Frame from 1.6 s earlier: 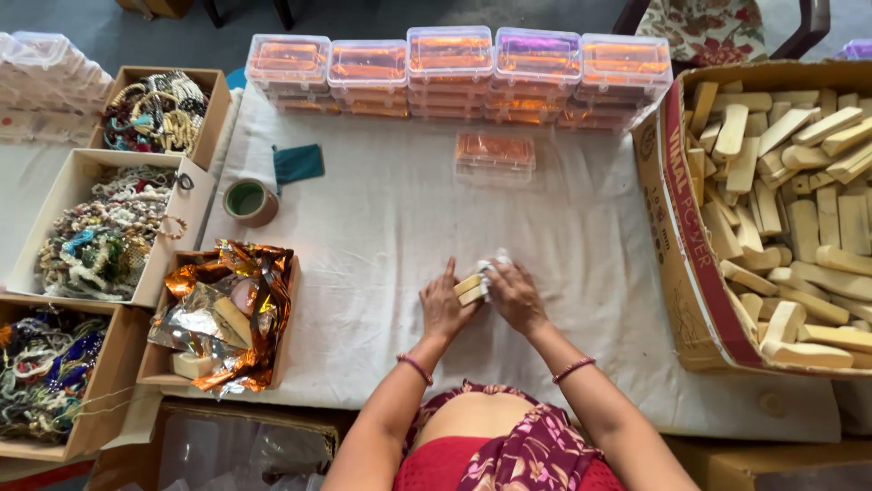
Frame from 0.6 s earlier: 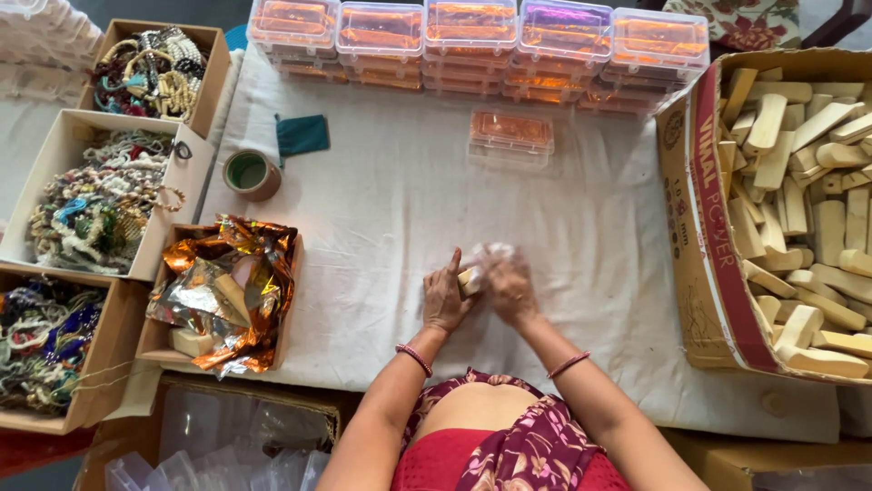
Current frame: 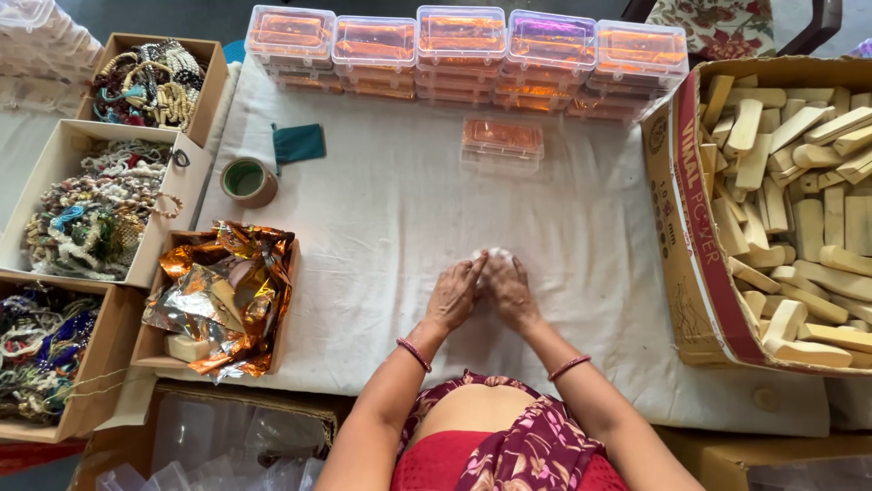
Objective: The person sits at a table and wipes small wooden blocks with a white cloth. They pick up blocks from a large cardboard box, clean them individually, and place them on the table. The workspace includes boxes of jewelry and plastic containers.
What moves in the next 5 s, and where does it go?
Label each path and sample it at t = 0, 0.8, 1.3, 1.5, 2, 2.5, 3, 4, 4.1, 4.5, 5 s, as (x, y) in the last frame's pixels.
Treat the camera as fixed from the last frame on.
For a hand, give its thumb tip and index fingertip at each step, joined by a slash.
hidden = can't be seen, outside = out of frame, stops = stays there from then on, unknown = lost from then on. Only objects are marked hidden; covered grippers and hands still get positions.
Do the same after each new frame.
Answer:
white cloth: (493, 256) (491, 259) (495, 256) (524, 234) (494, 246) (483, 248) (504, 240) (480, 256) (499, 243) (498, 242) (485, 256)
small wooden block: (466, 282) (467, 286) (472, 283) (489, 248) (471, 271) (503, 244) (474, 267) (502, 246) (470, 265) (469, 265) (504, 251)
small wooden block: hidden hidden (476, 292) (495, 261) (475, 281) (477, 280) (478, 279) (475, 276) (475, 275) (472, 277) hidden
left hand: (475, 294)/(479, 251) (467, 269)/(482, 279) (470, 266)/(477, 285) (488, 276)/(472, 238) (473, 291)/(458, 247) (472, 281)/(454, 241) (478, 294)/(452, 245) (458, 283)/(453, 237) (470, 290)/(450, 241) (469, 290)/(451, 242) (470, 288)/(456, 245)
right hand: (489, 284)/(485, 261) (473, 291)/(480, 256) (494, 279)/(489, 257) (516, 253)/(522, 234) (484, 272)/(478, 246) (467, 294)/(470, 256) (475, 277)/(485, 238) (468, 296)/(468, 257) (476, 279)/(481, 243) (468, 274)/(480, 235) (462, 297)/(466, 258)

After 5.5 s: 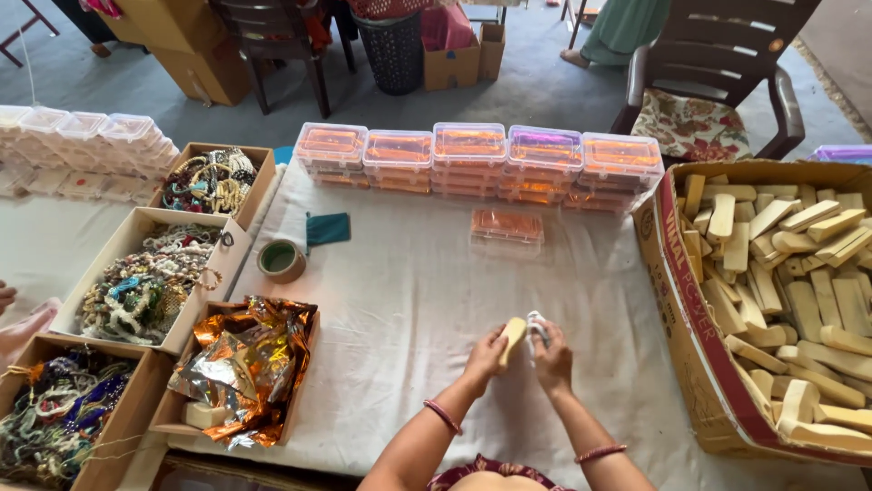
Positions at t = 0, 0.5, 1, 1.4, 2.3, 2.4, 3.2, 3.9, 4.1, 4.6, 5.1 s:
white cloth: (535, 327) (510, 337) (507, 341) (527, 313) (514, 333) (504, 335) (501, 338) (510, 333) (496, 344) (520, 337) (503, 325)
small wooden block: (510, 340) (491, 361) (498, 346) (504, 333) (486, 346) (485, 348) (479, 360) (487, 362) (480, 370) (499, 333) (496, 332)
small wooden block: hidden hidden hidden (507, 348) (488, 359) hidden hidden (491, 375) (494, 369) (503, 349) (497, 347)
left hand: (513, 342)/(509, 325) (493, 346)/(509, 350) (495, 345)/(507, 354) (511, 359)/(492, 312) (488, 373)/(473, 323) (481, 372)/(476, 324) (477, 342)/(495, 349) (483, 345)/(496, 354) (482, 344)/(498, 353) (499, 341)/(495, 328) (481, 364)/(467, 320)
right hand: (533, 332)/(537, 320) (491, 370)/(501, 329) (479, 381)/(487, 341) (519, 327)/(522, 315) (495, 369)/(501, 332) (482, 370)/(488, 337) (488, 371)/(489, 334) (491, 365)/(498, 330) (485, 376)/(486, 339) (511, 331)/(514, 321) (481, 353)/(492, 321)

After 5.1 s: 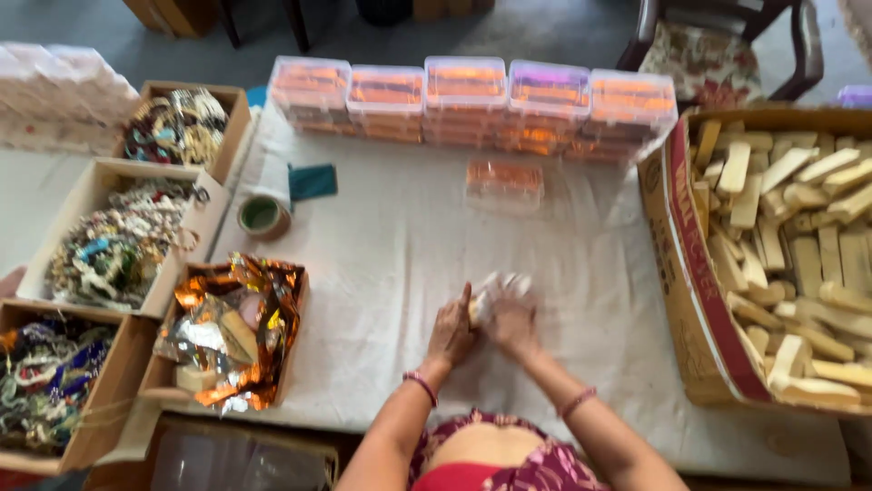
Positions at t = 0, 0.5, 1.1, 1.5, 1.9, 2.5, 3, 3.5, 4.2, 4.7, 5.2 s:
white cloth: (500, 291) (506, 305) (535, 313) (496, 308) (510, 291) (504, 303) (519, 295) (511, 297) (510, 303) (530, 301) (531, 285)
small wooden block: (494, 300) (491, 298) (497, 272) (471, 278) stops
small wooden block: (494, 321) (487, 318) (506, 308) (516, 303) (492, 336) (487, 334) (483, 331) hidden hidden (498, 343) (519, 355)
left hand: (477, 329)/(463, 286) (483, 323)/(476, 282) (489, 291)/(486, 266) (491, 302)/(502, 305) (480, 295)/(489, 323) (493, 304)/(500, 320) (465, 288)/(488, 317) (508, 314)/(495, 306) (489, 326)/(489, 289) (492, 327)/(490, 285) (515, 305)/(518, 306)
right hand: (478, 319)/(489, 286) (509, 328)/(491, 307) (538, 303)/(547, 279) (505, 323)/(496, 298) (485, 324)/(486, 289) (493, 328)/(491, 299) (505, 321)/(492, 295) (515, 316)/(499, 292) (519, 323)/(500, 301) (527, 325)/(512, 300) (528, 289)/(523, 276)

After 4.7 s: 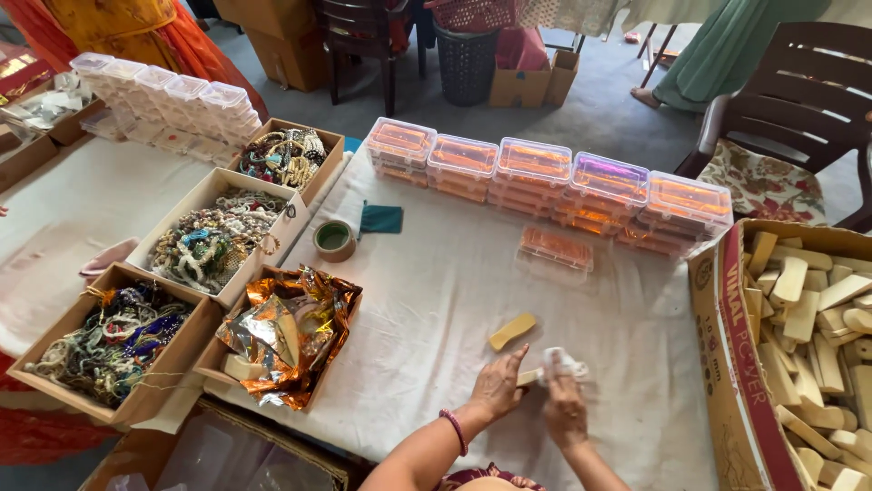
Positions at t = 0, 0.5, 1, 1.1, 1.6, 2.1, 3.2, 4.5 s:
white cloth: (561, 366) (564, 351) (556, 360) (548, 361) (566, 341) (578, 350) (549, 333) (581, 337)
small wooden block: (512, 330) (512, 330) (514, 323) (514, 325) (533, 335) (556, 346) (555, 325) (546, 337)
small wooden block: (530, 376) (547, 394) (541, 350) (547, 354) (544, 398) stops
left hand: (519, 385)/(523, 343) (546, 367)/(548, 371) (528, 340)/(521, 326) (513, 349)/(506, 323) (555, 363)/(558, 349) (549, 355)/(548, 344) (546, 331)/(558, 332) (542, 331)/(549, 332)
right hand: (555, 390)/(544, 362) (560, 355)/(557, 342) (544, 356)/(546, 355) (554, 362)/(567, 362) (583, 332)/(577, 330) (606, 331)/(592, 331) (540, 341)/(547, 323) (578, 338)/(581, 325)

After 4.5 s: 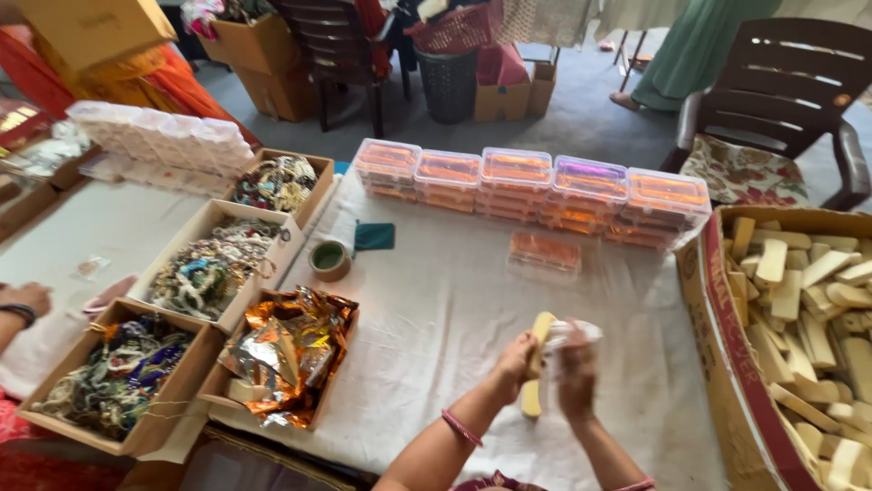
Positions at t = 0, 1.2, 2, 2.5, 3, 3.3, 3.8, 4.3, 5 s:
white cloth: (574, 337) (535, 339) (547, 329) (575, 323) (564, 324) (576, 319) (525, 346) (532, 344) (538, 345)
small wooden block: (540, 341) hidden (532, 372) (539, 353) (526, 353) (531, 356) hidden hidden (515, 349)
small wooden block: (531, 397) (531, 397) (531, 397) (531, 397) (531, 397) (531, 397) (531, 397) (531, 397) (531, 365)
left hand: (537, 335)/(544, 335) (527, 335)/(543, 333) (535, 334)/(551, 340) (545, 339)/(553, 334) (535, 328)/(544, 319) (530, 338)/(543, 345) (532, 343)/(546, 345) (525, 342)/(544, 342) (510, 333)/(522, 334)
right hand: (570, 338)/(572, 325) (506, 369)/(509, 343) (531, 354)/(535, 334) (568, 321)/(563, 317) (551, 339)/(554, 317) (572, 312)/(567, 309) (521, 349)/(519, 333) (525, 355)/(524, 335) (534, 353)/(536, 345)

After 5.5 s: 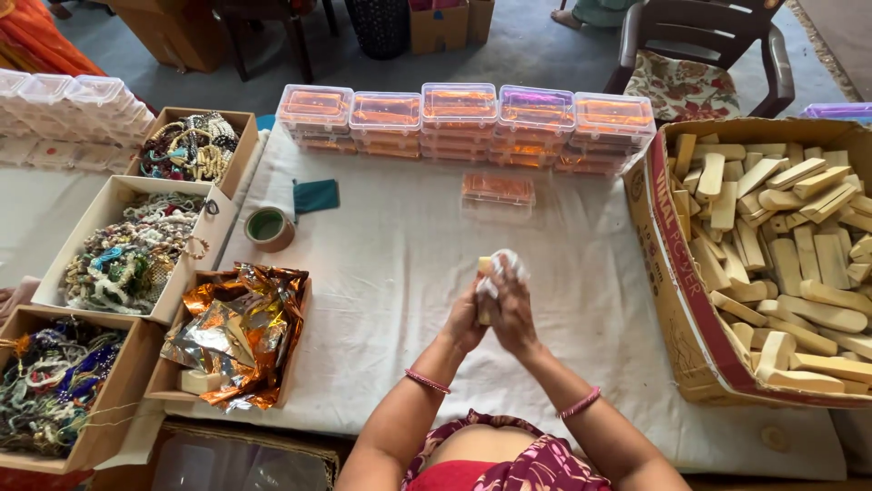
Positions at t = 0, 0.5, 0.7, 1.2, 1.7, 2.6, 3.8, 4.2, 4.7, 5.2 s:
white cloth: (500, 273) (488, 271) (511, 245) (521, 274) (505, 290) (522, 253) (515, 293) (514, 295) (536, 291) (501, 315)
small wooden block: (485, 289) (487, 290) (488, 291) (485, 289) (473, 290) (488, 297) (482, 313) (484, 306) (502, 287) (494, 288)
small wooden block: (495, 311) (498, 308) (499, 307) (500, 288) (490, 280) (500, 309) (485, 322) (487, 312) (505, 295) (512, 308)
left hand: (474, 274)/(494, 267) (467, 271)/(492, 269) (477, 272)/(497, 267) (480, 278)/(493, 267) (459, 275)/(483, 270) (483, 283)/(503, 278) (484, 335)/(466, 285) (485, 322)/(474, 278) (489, 307)/(478, 280) (485, 337)/(481, 298)
right hand: (487, 292)/(491, 264) (474, 298)/(476, 265) (501, 267)/(499, 236) (519, 278)/(516, 270) (486, 295)/(499, 279) (492, 274)/(508, 244) (492, 316)/(497, 290) (495, 317)/(500, 287) (531, 297)/(534, 277) (498, 333)/(494, 315)

